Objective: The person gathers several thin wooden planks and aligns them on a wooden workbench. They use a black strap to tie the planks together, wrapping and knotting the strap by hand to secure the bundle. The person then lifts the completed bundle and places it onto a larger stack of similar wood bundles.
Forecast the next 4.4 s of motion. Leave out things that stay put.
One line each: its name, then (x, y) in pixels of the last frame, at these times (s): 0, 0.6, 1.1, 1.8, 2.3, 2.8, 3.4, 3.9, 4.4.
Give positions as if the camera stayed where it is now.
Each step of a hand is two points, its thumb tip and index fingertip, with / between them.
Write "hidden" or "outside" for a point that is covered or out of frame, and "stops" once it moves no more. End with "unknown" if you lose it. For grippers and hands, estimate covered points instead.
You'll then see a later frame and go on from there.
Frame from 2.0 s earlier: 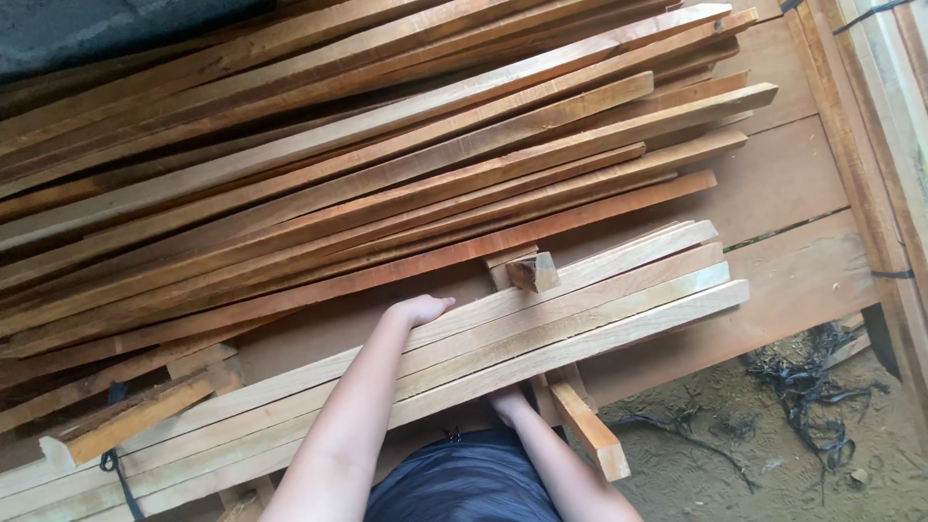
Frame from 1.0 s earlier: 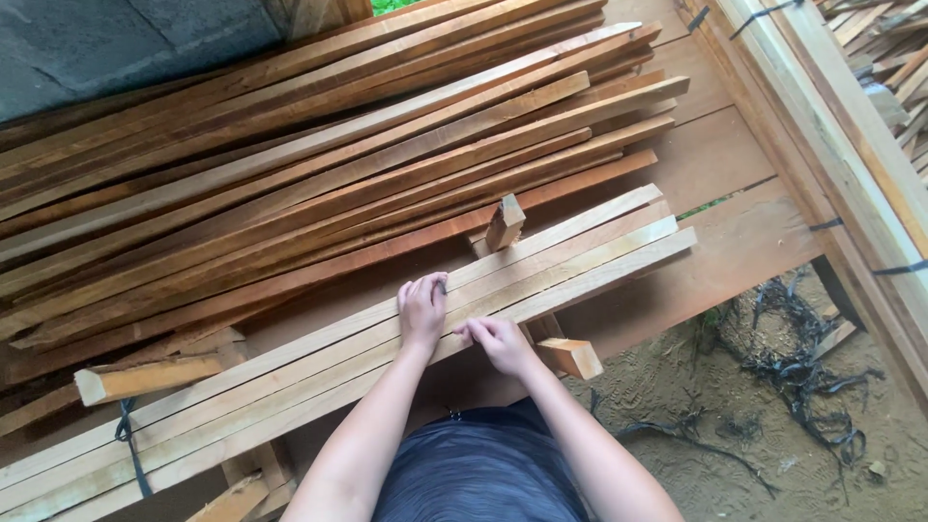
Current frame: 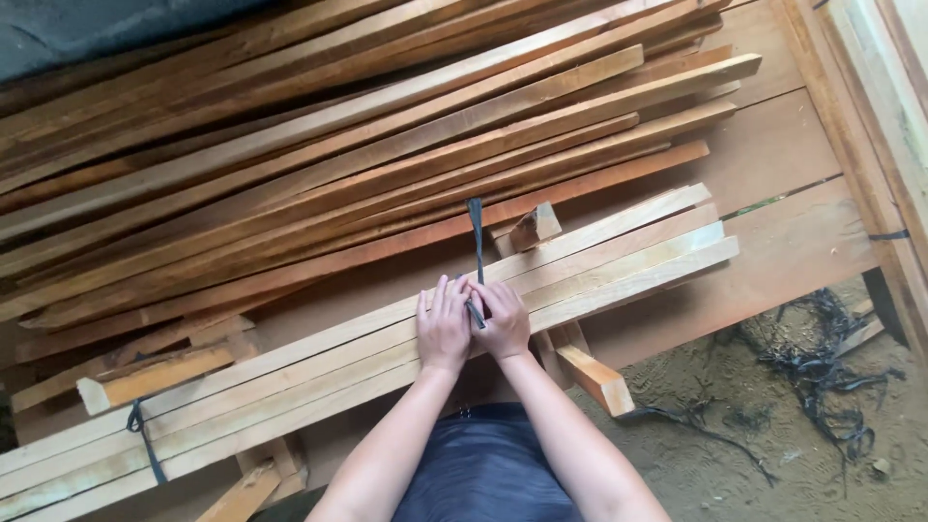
black tying strap: (478, 287) (473, 292) (476, 291) (474, 291) (457, 293) (469, 307) (475, 305) (467, 314) (464, 292)
right hand: (474, 292)/(468, 284) (469, 293)/(464, 286) (471, 294)/(466, 286) (466, 294)/(463, 285) (470, 298)/(481, 268) (495, 343)/(496, 325) (516, 287)/(516, 320) (490, 352)/(494, 340) (484, 316)/(475, 317)

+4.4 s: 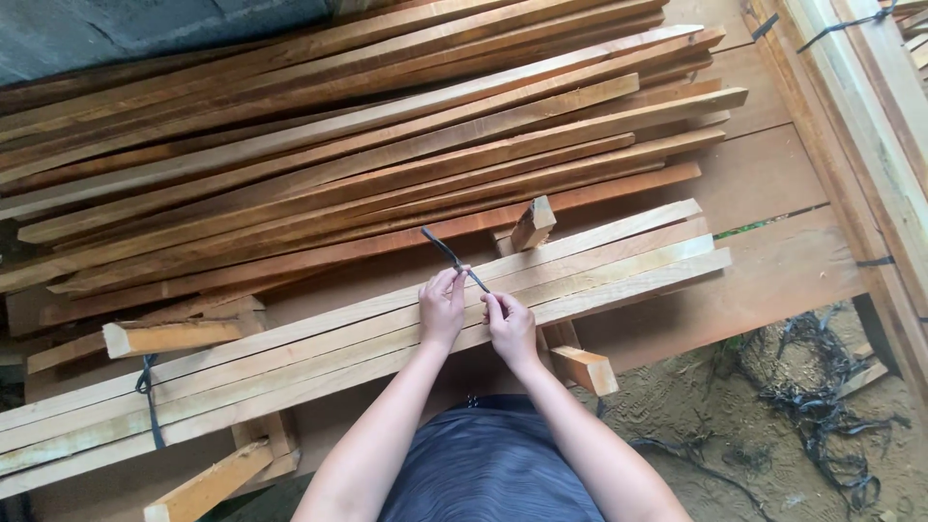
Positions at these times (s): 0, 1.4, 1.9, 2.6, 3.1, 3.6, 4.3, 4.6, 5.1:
left hand: (465, 273)/(472, 270) (474, 248)/(478, 265) (475, 262)/(474, 264) (476, 251)/(475, 261) (470, 249)/(469, 261) (456, 244)/(464, 260) (471, 248)/(480, 260) (461, 246)/(471, 256) (469, 248)/(476, 262)
right hand: (489, 299)/(480, 301) (480, 265)/(473, 265) (474, 262)/(488, 265) (474, 270)/(470, 264) (469, 267)/(463, 265) (466, 294)/(472, 306) (465, 289)/(470, 300) stops

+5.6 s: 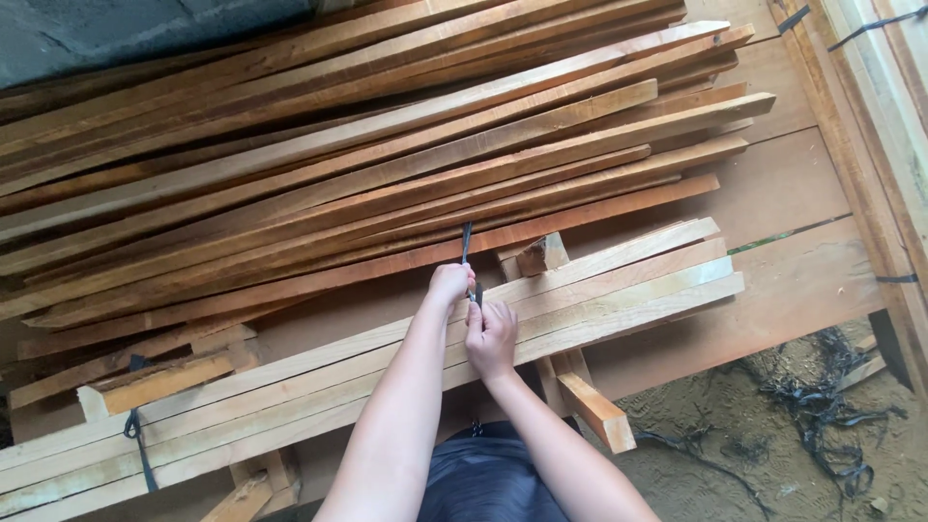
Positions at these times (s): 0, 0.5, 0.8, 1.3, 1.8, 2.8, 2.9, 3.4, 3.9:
left hand: (468, 267)/(477, 276) (467, 265)/(475, 274) (466, 268)/(476, 277) (466, 264)/(475, 279) (468, 258)/(477, 272) (457, 290)/(455, 278) (466, 298)/(465, 288) (476, 319)/(481, 314) (461, 326)/(459, 302)
right hand: (471, 303)/(470, 325) (460, 328)/(470, 344) (454, 329)/(469, 345) (458, 323)/(472, 341) (465, 312)/(468, 335) (477, 309)/(473, 334) (483, 308)/(475, 333) (470, 324)/(475, 300) (469, 304)/(464, 305)

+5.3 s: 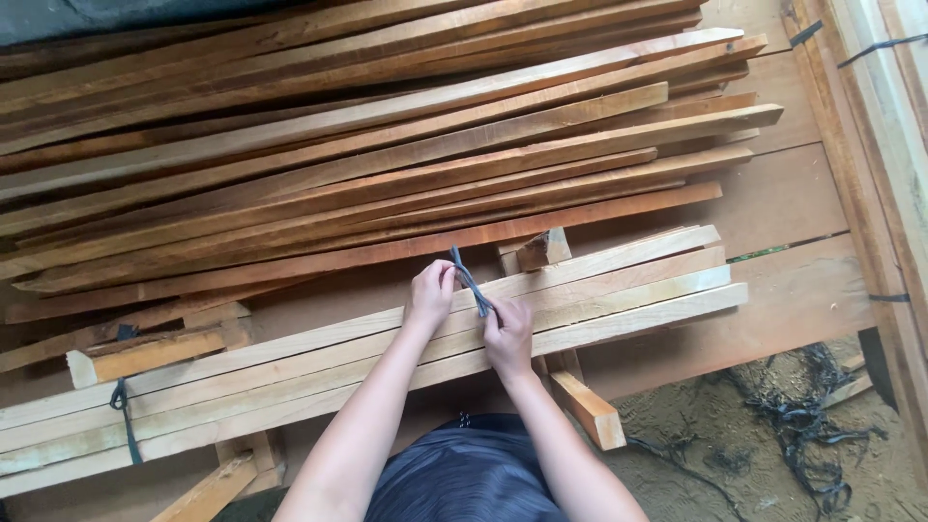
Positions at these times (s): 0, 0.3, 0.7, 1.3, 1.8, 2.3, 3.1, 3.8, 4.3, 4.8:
black tying strap: (477, 294) (476, 287) (475, 285) (475, 292) (476, 287) (479, 274) (478, 278) (467, 272) stops
left hand: (453, 271)/(456, 271) (436, 254)/(442, 256) (451, 251)/(459, 254) (457, 271)/(458, 268) (476, 278)/(469, 301) (461, 272)/(464, 280) (473, 287)/(479, 285) (473, 272)/(470, 271) (477, 278)/(480, 275) (471, 268)/(471, 282)
right hand: (485, 308)/(479, 303) (491, 309)/(481, 311) (485, 307)/(478, 292) (475, 296)/(470, 295) (482, 289)/(471, 290) (490, 292)/(485, 286) (463, 233)/(462, 232) (476, 298)/(469, 288) (467, 295)/(463, 297) (471, 282)/(465, 298)

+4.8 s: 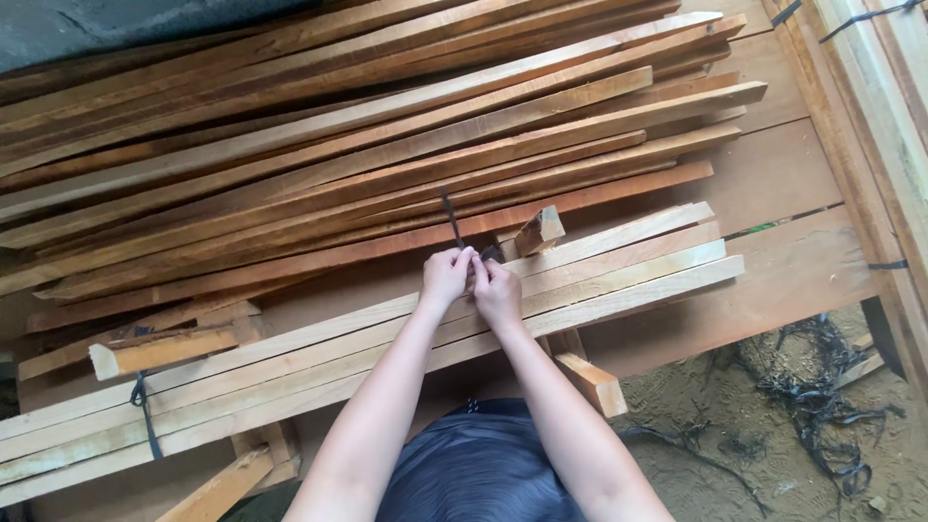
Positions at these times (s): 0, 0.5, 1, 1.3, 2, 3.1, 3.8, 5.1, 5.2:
left hand: (473, 251)/(474, 265) (479, 266)/(478, 265) (473, 266)/(470, 271) (473, 255)/(467, 271) (461, 241)/(469, 259) (457, 250)/(468, 258) (452, 259)/(452, 249) (472, 253)/(477, 265) (469, 249)/(475, 260)
right hand: (474, 261)/(469, 277) (483, 255)/(477, 263) (480, 277)/(478, 275) (479, 289)/(466, 288) (470, 267)/(466, 279) (469, 290)/(467, 301) stops

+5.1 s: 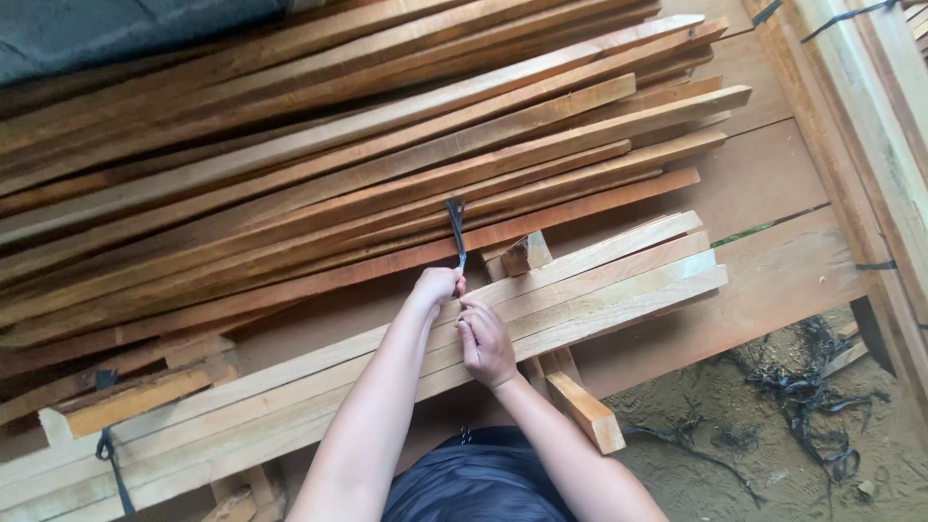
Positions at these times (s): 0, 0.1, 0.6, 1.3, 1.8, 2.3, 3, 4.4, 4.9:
black tying strap: (461, 291) (463, 292) (465, 297) (465, 299) (458, 290) (456, 273) (463, 289) (471, 286) (467, 281)
right hand: (459, 317)/(458, 330) (459, 318)/(459, 331) (462, 318)/(464, 328) (469, 350)/(467, 302) (457, 303)/(458, 292) (452, 279)/(455, 281) (456, 311)/(458, 314) (468, 276)/(462, 281) (461, 289)/(456, 280)

